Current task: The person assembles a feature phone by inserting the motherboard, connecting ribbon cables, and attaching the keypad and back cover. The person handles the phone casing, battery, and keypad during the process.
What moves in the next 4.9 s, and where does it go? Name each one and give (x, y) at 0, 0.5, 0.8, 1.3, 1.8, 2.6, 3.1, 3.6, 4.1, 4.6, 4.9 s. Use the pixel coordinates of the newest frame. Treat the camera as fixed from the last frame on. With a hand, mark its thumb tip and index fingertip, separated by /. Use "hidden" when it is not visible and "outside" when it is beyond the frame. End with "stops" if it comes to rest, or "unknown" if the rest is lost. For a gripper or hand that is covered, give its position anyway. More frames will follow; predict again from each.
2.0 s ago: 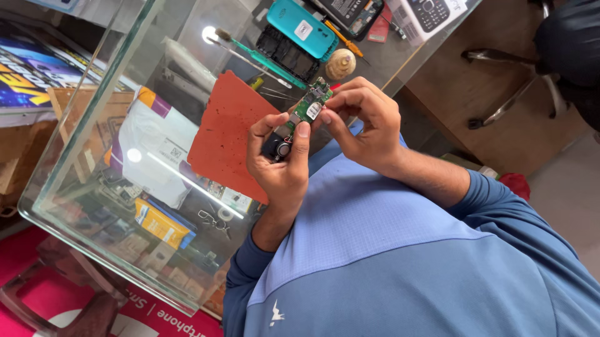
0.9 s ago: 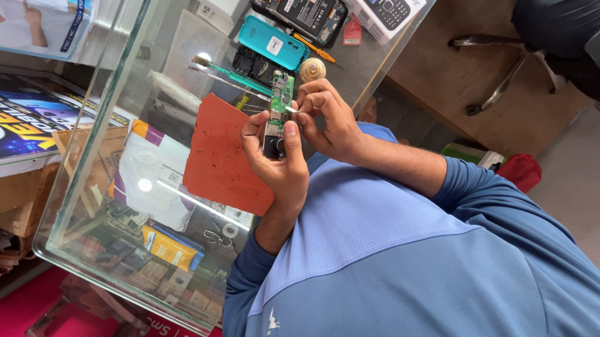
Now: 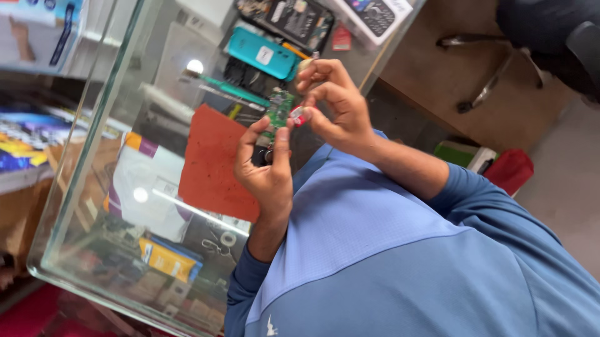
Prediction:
green phone motherboard with screen: (275, 122) (262, 140) (257, 144) (252, 154) (242, 182) (283, 133) (264, 142) (248, 162) (287, 133) (267, 152) (270, 170)
black phone casing: (249, 78) (249, 78) (249, 78) (249, 78) (249, 78) (258, 89) (197, 115) (274, 186) (311, 172) (257, 157) (261, 176)
white keypad dome sheet: hidden hidden hidden hidden (244, 157) (239, 170) stops
left hand: (283, 132)/(270, 122) (272, 144)/(257, 138) (267, 145)/(255, 142) (261, 152)/(250, 153) (241, 185)/(230, 174) (236, 78)/(222, 81) (179, 116)/(182, 114) (240, 185)/(265, 172) (277, 155)/(301, 142) (230, 172)/(250, 134) (231, 185)/(245, 141)
right hand: (304, 111)/(311, 110) (281, 129)/(282, 124) (276, 131)/(278, 128) (267, 142)/(270, 136) (266, 164)/(256, 141) (288, 132)/(287, 121) (273, 133)/(269, 130) (258, 167)/(252, 157) (293, 145)/(273, 114) (269, 166)/(256, 132) (272, 180)/(255, 153)

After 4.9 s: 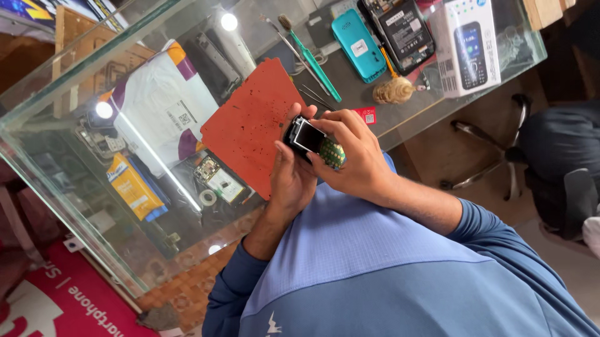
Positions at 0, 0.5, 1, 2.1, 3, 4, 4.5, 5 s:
green phone motherboard with screen: (317, 144) (301, 151) (296, 153) (305, 170) (306, 170) (311, 168) (310, 168) (312, 173)
black phone casing: (303, 146) (288, 152) (293, 157) (300, 157) (302, 158) (279, 150) stops
left hand: (274, 142)/(297, 105) (261, 157)/(275, 119) (262, 148)/(281, 117) (274, 160)/(299, 127) (291, 156)/(305, 128) (304, 154)/(290, 132) (296, 151)/(293, 137) (298, 150)/(298, 142)
right hand: (314, 155)/(317, 121) (297, 165)/(295, 132) (296, 174)/(288, 130) (309, 153)/(307, 137) (313, 152)/(308, 140) (310, 150)/(304, 136) (310, 149)/(303, 138) (311, 159)/(314, 146)

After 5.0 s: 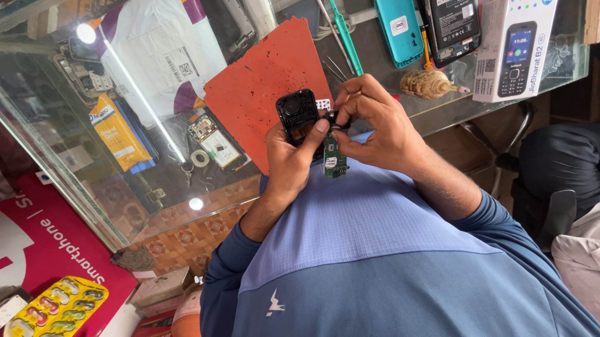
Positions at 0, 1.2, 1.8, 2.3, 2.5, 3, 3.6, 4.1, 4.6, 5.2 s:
green phone motherboard with screen: (335, 153) (334, 148) (333, 148) (337, 146) (337, 146) (330, 157) (339, 137) (358, 127) (354, 134) (351, 131)
black phone casing: (300, 122) (294, 117) (298, 114) (301, 117) (298, 116) (313, 117) (336, 115) (352, 114) (350, 121) (345, 125)
left hand: (322, 124)/(323, 114) (318, 119)/(319, 110) (322, 117)/(320, 109) (325, 120)/(324, 109) (325, 120)/(323, 109) (326, 118)/(336, 114) (329, 109)/(356, 103) (347, 97)/(370, 115) (347, 100)/(368, 119) (341, 103)/(362, 125)
right hand: (336, 137)/(344, 122) (344, 121)/(342, 108) (350, 125)/(350, 115) (349, 122)/(349, 110) (349, 123)/(349, 106) (345, 128)/(337, 105) (358, 114)/(358, 97) (390, 103)/(384, 93) (386, 113)/(379, 101) (381, 110)/(377, 99)

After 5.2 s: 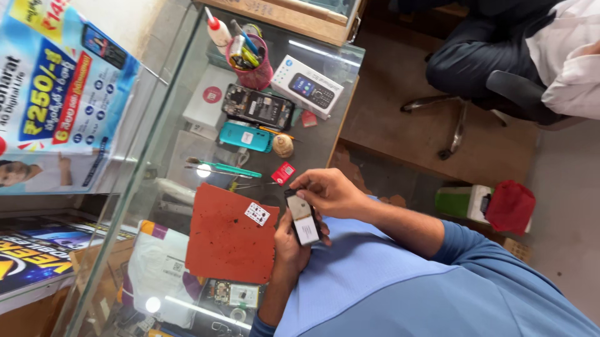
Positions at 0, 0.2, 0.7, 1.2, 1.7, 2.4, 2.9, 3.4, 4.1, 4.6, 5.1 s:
green phone motherboard with screen: (303, 219) (309, 219) (308, 223) (309, 224) (292, 227) (283, 238) (283, 236) (288, 237) (290, 240) (262, 240) (246, 248)
black phone casing: (301, 217) (309, 218) (302, 218) (303, 221) (287, 222) (279, 235) (280, 229) (284, 230) (287, 233) (258, 243) (245, 250)
white JioBharat phone box: (307, 87) (307, 87) (307, 87) (307, 87) (307, 87) (307, 87) (307, 87) (307, 87) (307, 87) (331, 92) (367, 2)
left hand: (286, 208)/(312, 207) (289, 208)/(318, 209) (288, 208)/(311, 202) (286, 211)/(314, 210) (268, 221)/(286, 203) (268, 237)/(276, 209) (289, 233)/(280, 211) (299, 231)/(285, 213) (294, 234)/(283, 212) (254, 244)/(256, 220) (241, 257)/(239, 228)
right hand: (301, 196)/(296, 191) (304, 197)/(299, 188) (305, 215)/(297, 195) (304, 212)/(300, 195) (292, 221)/(281, 211) (275, 218)/(262, 211) (279, 226)/(263, 226) (281, 236)/(278, 226) (264, 236)/(262, 231) (332, 120)/(346, 73) outside

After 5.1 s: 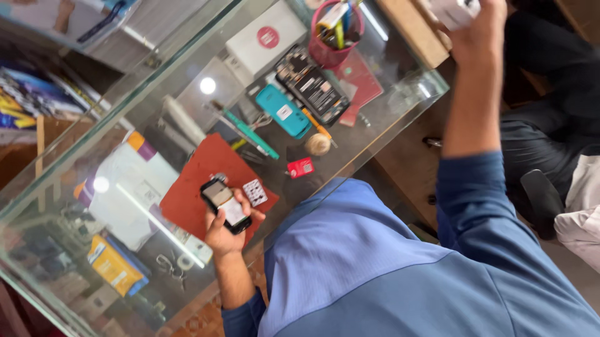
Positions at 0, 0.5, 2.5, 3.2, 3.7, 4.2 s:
green phone motherboard with screen: (226, 203) (216, 205) (220, 203) (267, 210) (274, 206) (263, 207)
black phone casing: (225, 205) (215, 208) (219, 206) (261, 211) (268, 206) (262, 208)
left hand: (220, 211)/(225, 180) (210, 210)/(214, 179) (212, 202)/(222, 178) (258, 203)/(265, 188) (263, 198)/(272, 180) (228, 207)/(269, 179)

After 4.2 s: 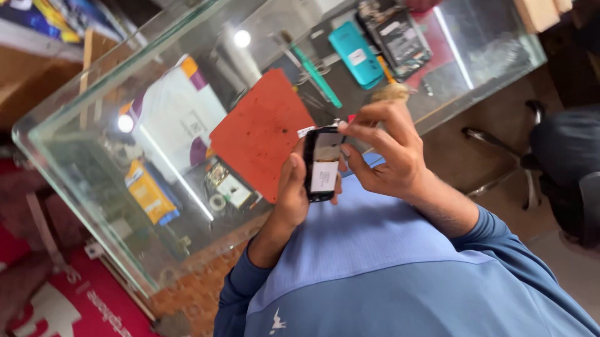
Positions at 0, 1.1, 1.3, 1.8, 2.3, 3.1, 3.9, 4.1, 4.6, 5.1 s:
green phone motherboard with screen: (325, 164) (319, 183) (321, 182) (315, 185) (320, 185) (320, 186) (321, 187) (321, 189) (321, 189) (329, 190)
black phone casing: (322, 165) (309, 173) (313, 172) (312, 176) (316, 178) (315, 181) (316, 180) (316, 180) (318, 181) (323, 183)
left hand: (290, 156)/(330, 135) (303, 168)/(316, 146) (307, 168)/(318, 145) (307, 171)/(322, 148) (316, 174)/(328, 159) (314, 174)/(327, 156) (315, 173)/(326, 155) (313, 174)/(326, 157) (310, 174)/(326, 157) (313, 169)/(333, 166)
right hand: (345, 146)/(345, 123) (341, 153)/(334, 138) (335, 153)/(335, 142) (316, 168)/(306, 154) (322, 163)/(307, 158) (321, 160)/(305, 155) (314, 164)/(306, 157) (312, 162)/(307, 153) (313, 165)/(316, 155) (314, 170)/(313, 162)

